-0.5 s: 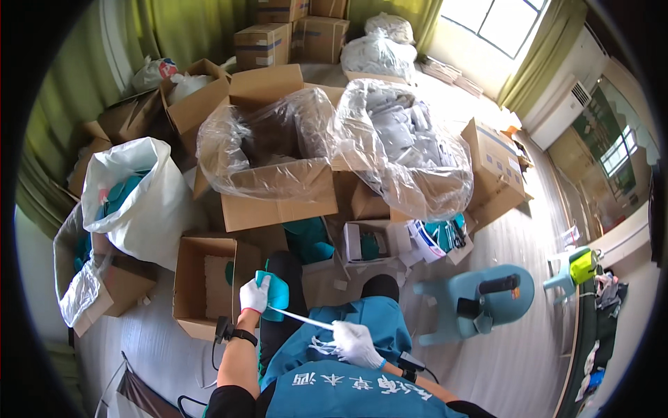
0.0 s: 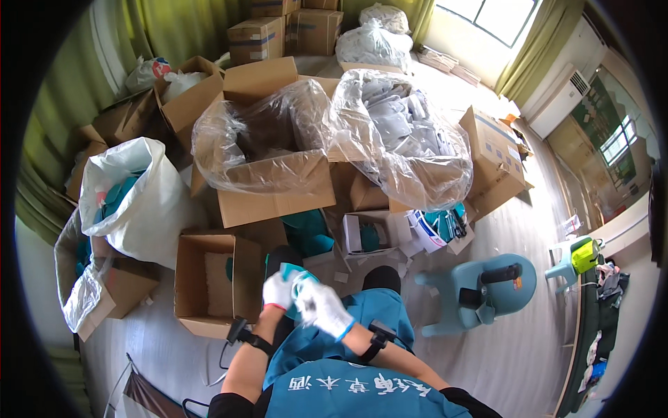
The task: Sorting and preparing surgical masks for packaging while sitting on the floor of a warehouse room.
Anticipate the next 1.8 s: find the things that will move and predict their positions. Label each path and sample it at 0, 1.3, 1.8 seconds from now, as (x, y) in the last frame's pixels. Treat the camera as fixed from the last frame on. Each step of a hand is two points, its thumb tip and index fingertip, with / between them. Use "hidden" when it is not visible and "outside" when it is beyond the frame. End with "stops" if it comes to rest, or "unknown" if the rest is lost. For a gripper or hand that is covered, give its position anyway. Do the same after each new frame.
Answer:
teal fabric mask piece: (296, 282) (310, 268) hidden
bunch of white strips: (307, 304) (385, 340) (408, 275)
left hand: (295, 275)/(288, 279) (301, 267)/(297, 268) (328, 253)/(332, 250)
right hand: (307, 285)/(301, 294) (400, 316)/(400, 330) (429, 257)/(419, 260)

